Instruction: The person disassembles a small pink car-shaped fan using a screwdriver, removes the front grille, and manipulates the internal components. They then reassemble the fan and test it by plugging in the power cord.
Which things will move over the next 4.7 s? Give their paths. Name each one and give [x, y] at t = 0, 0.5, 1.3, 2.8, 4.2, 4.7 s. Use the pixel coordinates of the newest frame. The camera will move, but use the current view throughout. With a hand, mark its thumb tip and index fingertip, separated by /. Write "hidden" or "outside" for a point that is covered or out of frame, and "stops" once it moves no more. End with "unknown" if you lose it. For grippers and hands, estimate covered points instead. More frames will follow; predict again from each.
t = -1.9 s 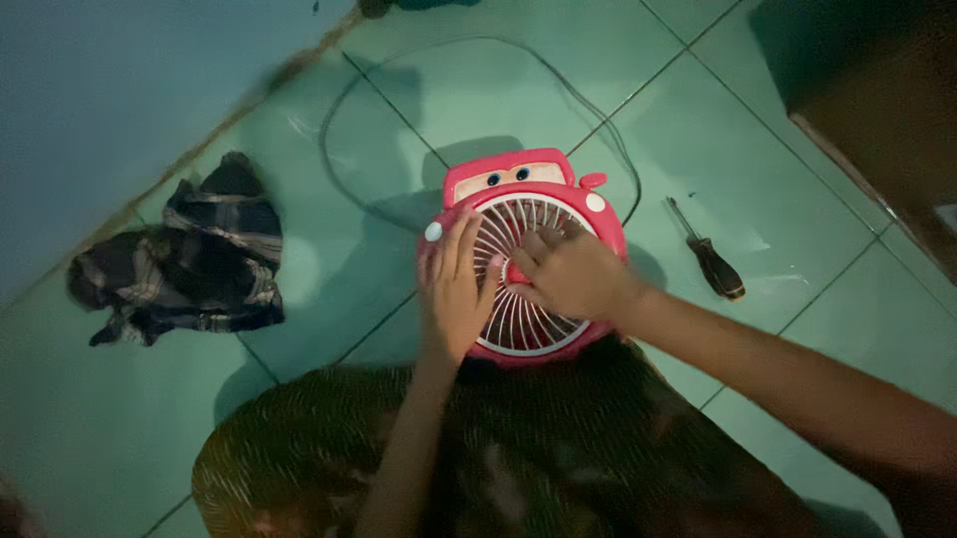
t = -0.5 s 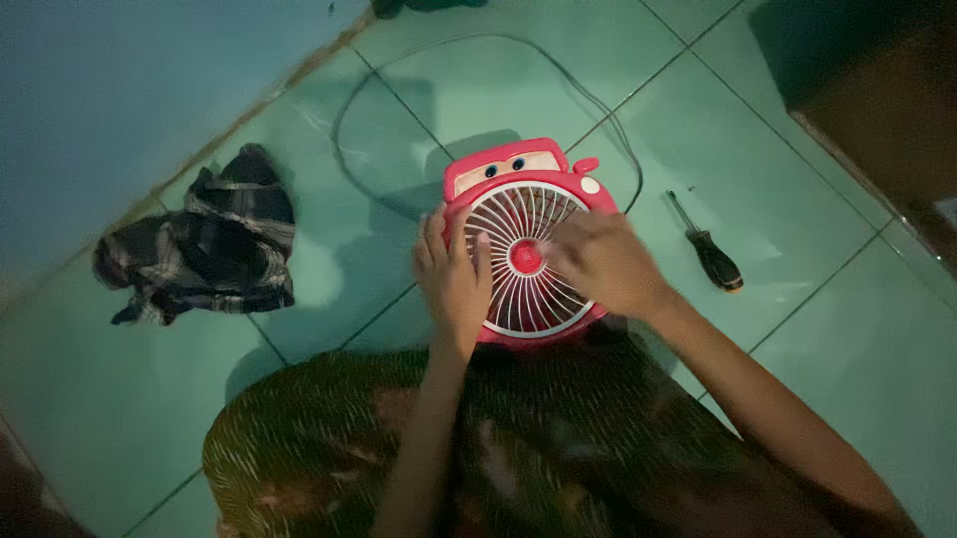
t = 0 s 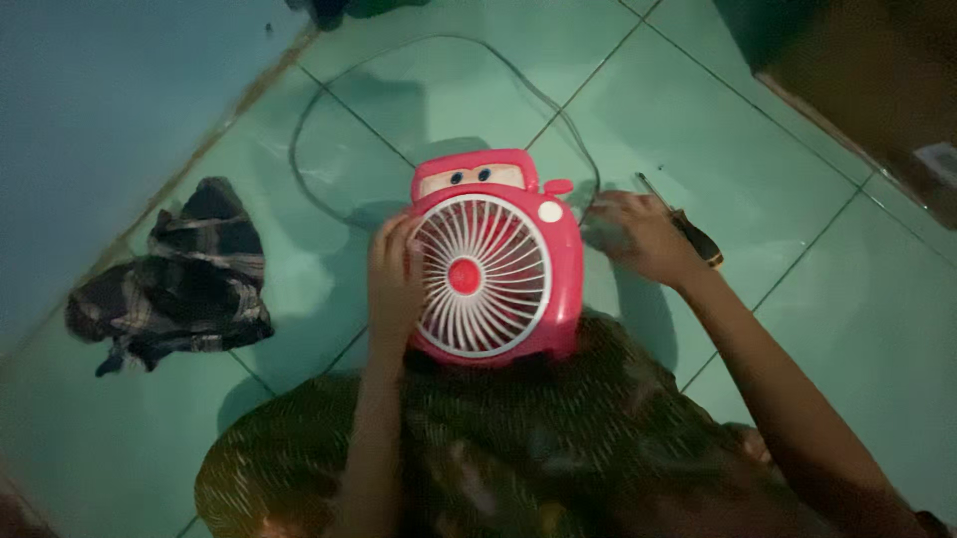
grey power cord: [426, 37] [443, 44] [445, 48] [425, 49] [427, 49] [427, 57]
left hand: [415, 242]/[413, 223] [395, 243]/[388, 227] [394, 242]/[388, 226] [408, 240]/[403, 223] [526, 105]/[533, 98] [540, 76]/[542, 62]
right hand: [605, 249]/[597, 215] [592, 246]/[583, 229] [604, 227]/[617, 215] [595, 190]/[610, 169] [588, 134]/[588, 113] [562, 114]/[566, 98]

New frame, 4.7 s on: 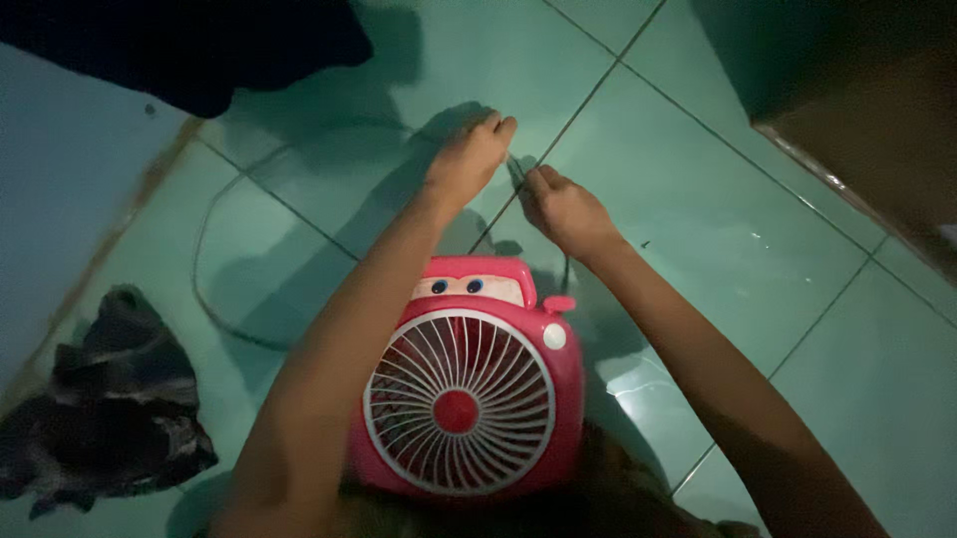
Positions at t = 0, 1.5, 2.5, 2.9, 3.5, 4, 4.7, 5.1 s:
grey power cord: [374, 121] [370, 121] [369, 150] [368, 159] [367, 167] [443, 126] [384, 127] [382, 128]
left hand: [502, 152]/[504, 136] [463, 131]/[454, 115] [465, 116]/[448, 104] [461, 114]/[448, 98] [458, 119]/[445, 109] [449, 132]/[429, 122] [319, 155]/[310, 160] [230, 217]/[214, 215]
right hand: [529, 199]/[533, 180] [498, 152]/[518, 144] [520, 159]/[536, 159] [542, 153]/[558, 149] [587, 213]/[604, 178] [592, 236]/[622, 204] [543, 175]/[551, 166] [566, 184]/[576, 172]

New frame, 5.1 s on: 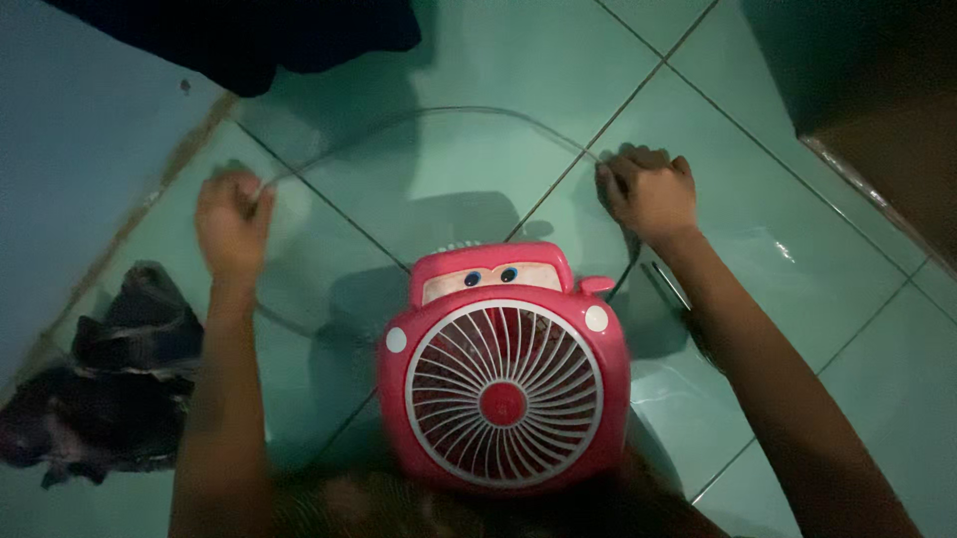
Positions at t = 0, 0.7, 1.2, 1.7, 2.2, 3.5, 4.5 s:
pink car-shaped fan: [502, 374] [502, 374] [502, 374] [502, 374] [509, 359] [511, 359] [508, 290]
grey power cord: [426, 111] [418, 89] [396, 189] stops
left hand: [268, 194]/[253, 191] [239, 224]/[228, 226] [346, 331]/[349, 329] [403, 348]/[411, 357] [492, 391]/[401, 343] [526, 422]/[432, 352] [418, 287]/[393, 240]
right hand: [606, 176]/[616, 164] [611, 191]/[625, 176] [663, 284]/[661, 299] [667, 295]/[662, 311] [547, 384]/[545, 334] [505, 380]/[517, 339] [604, 253]/[610, 214]

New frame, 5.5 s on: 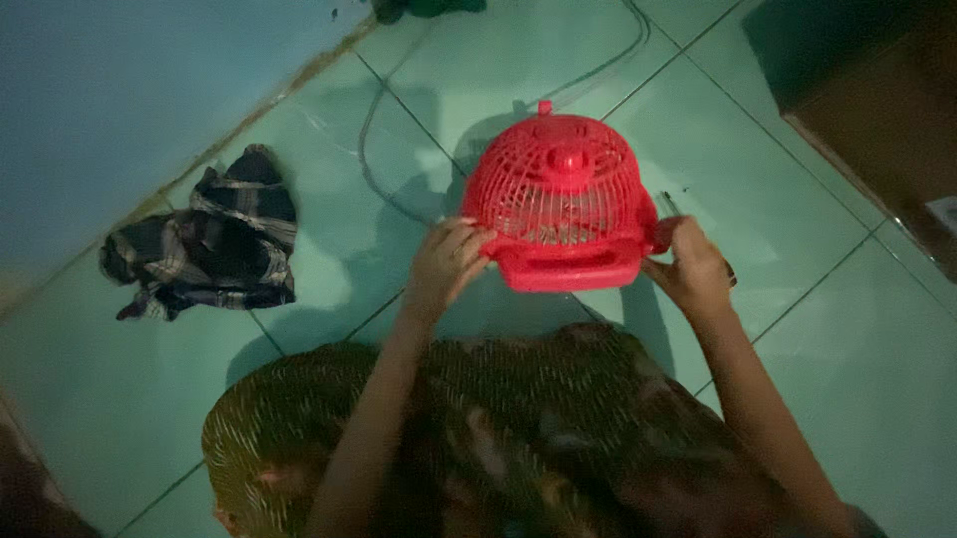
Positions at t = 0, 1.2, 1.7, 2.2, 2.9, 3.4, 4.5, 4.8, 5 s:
pink car-shaped fan: [559, 202] [551, 221] [552, 216] [552, 216] [552, 216] [552, 216] [546, 219] stops
small dark screw: [686, 190] [686, 190] [686, 190] [686, 190] hidden hidden [621, 268] stops
left hand: [487, 262]/[489, 231] [468, 235]/[437, 213] [501, 244]/[458, 210] [429, 277]/[405, 255] [431, 279]/[420, 260] [432, 276]/[422, 265] [473, 255]/[460, 250] [476, 258]/[466, 257] [477, 256]/[463, 249]
right hand: [637, 258]/[657, 232] [625, 295]/[626, 270] [627, 268]/[628, 273] [643, 266]/[631, 268] [700, 214]/[705, 206] [684, 203]/[683, 195] [632, 278]/[622, 276] stops

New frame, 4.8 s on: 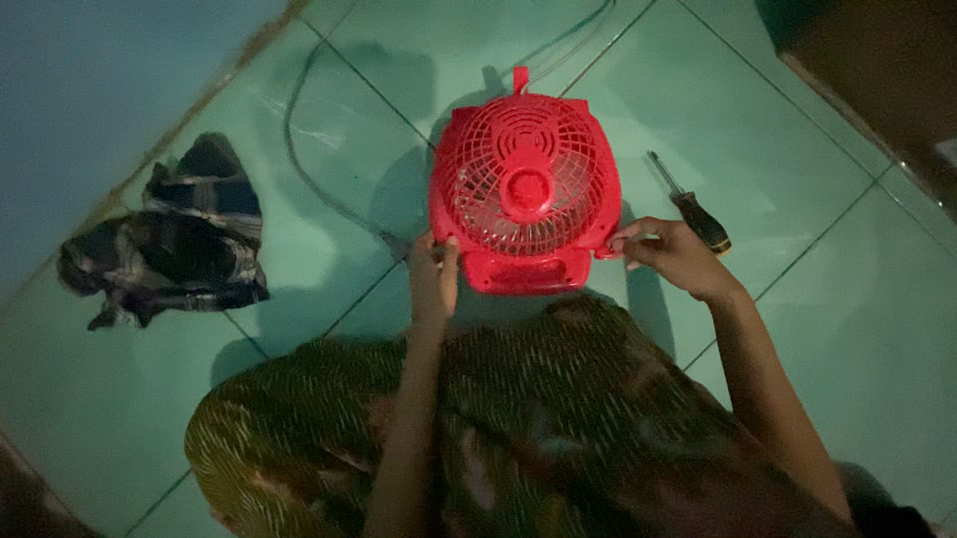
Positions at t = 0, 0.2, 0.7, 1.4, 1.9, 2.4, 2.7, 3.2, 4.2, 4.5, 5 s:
small dark screw: [609, 242] [607, 247] [608, 243] [613, 241] [628, 234] [610, 241] [604, 250] [602, 252] hidden hidden hidden
left hand: [455, 237]/[447, 234] [456, 235]/[443, 226] [455, 235]/[436, 227] [456, 236]/[443, 222] [453, 236]/[444, 221] [452, 238]/[446, 221] [454, 237]/[444, 231] [565, 167]/[527, 104] [598, 188]/[559, 107] [590, 179]/[550, 104] [597, 176]/[554, 101]
right hand: [625, 246]/[616, 242] [625, 251]/[612, 242] [622, 241]/[612, 242] [625, 240]/[618, 240] [636, 223]/[632, 226] [618, 249]/[623, 237] [615, 256]/[621, 244] [614, 261]/[618, 243] [619, 272]/[613, 248] [683, 263]/[681, 236] [684, 230]/[709, 202]

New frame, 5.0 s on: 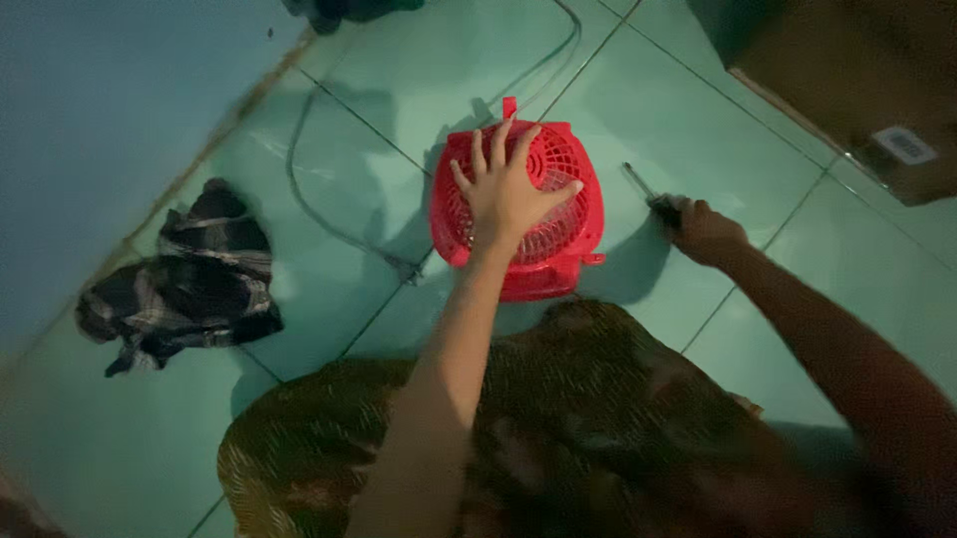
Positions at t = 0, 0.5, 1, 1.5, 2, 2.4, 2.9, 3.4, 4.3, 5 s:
black and yellow screwdriver: [664, 208] [754, 219] [676, 239] [675, 235] [676, 234] [674, 236] [690, 235] [714, 242] [686, 261] [741, 280]
small dark screw: hidden hidden hidden hidden hidden hidden hidden [605, 269] [573, 279] [577, 298]
left hand: [579, 191]/[532, 127] [597, 197]/[560, 128] [599, 196]/[563, 134] [598, 197]/[560, 135] [604, 199]/[564, 134] [604, 198]/[564, 133] [601, 201]/[567, 138] [603, 289]/[591, 245] [559, 291]/[558, 272] [559, 304]/[565, 289]
right hand: [666, 237]/[686, 209] [760, 208]/[758, 219] [664, 232]/[680, 234] [664, 229]/[676, 232] [668, 227]/[681, 230] [667, 229]/[678, 234] [692, 224]/[695, 231] [736, 234]/[716, 243] [716, 232]/[692, 243] [765, 250]/[735, 248]

